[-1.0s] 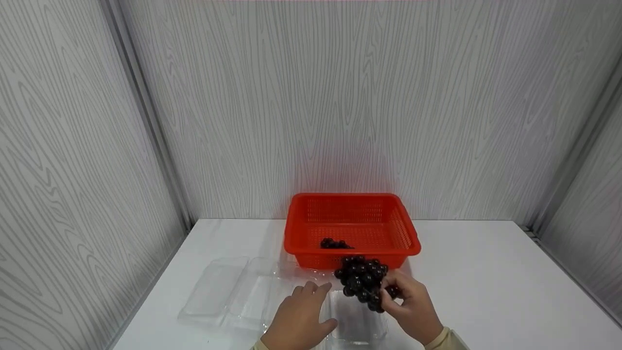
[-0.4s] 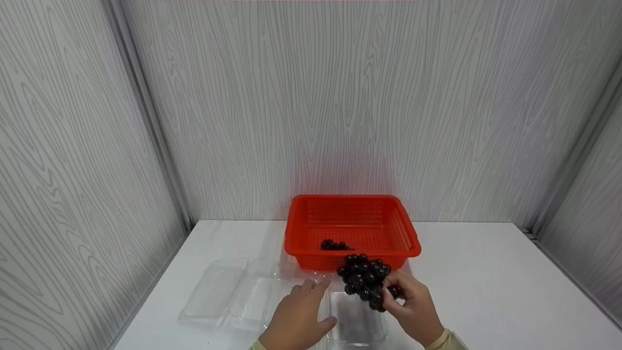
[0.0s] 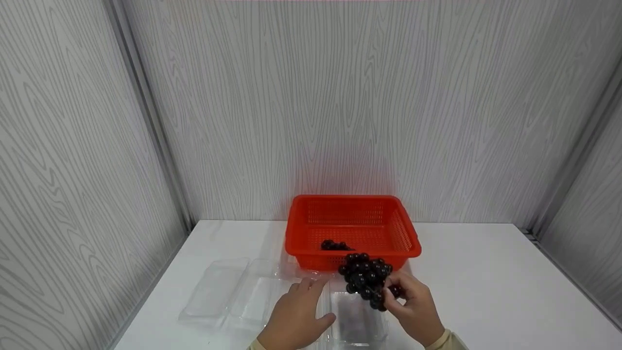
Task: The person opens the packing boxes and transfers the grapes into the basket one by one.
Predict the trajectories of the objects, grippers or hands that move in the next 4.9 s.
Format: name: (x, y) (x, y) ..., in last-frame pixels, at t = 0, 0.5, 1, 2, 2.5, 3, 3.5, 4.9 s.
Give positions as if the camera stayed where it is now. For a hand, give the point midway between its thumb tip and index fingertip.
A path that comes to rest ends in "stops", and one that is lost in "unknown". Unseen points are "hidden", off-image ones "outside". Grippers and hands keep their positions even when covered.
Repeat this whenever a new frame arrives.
large bunch of dark grapes: (367, 277) (373, 272) (373, 266) (368, 238) (366, 232) stops
left hand: (329, 291) (327, 288) (328, 285) (327, 271) (330, 272) (333, 273) (330, 273) (323, 274)
right hand: (380, 285) (385, 281) (386, 277) (381, 237) (374, 227) (368, 222) (366, 232) (391, 273)

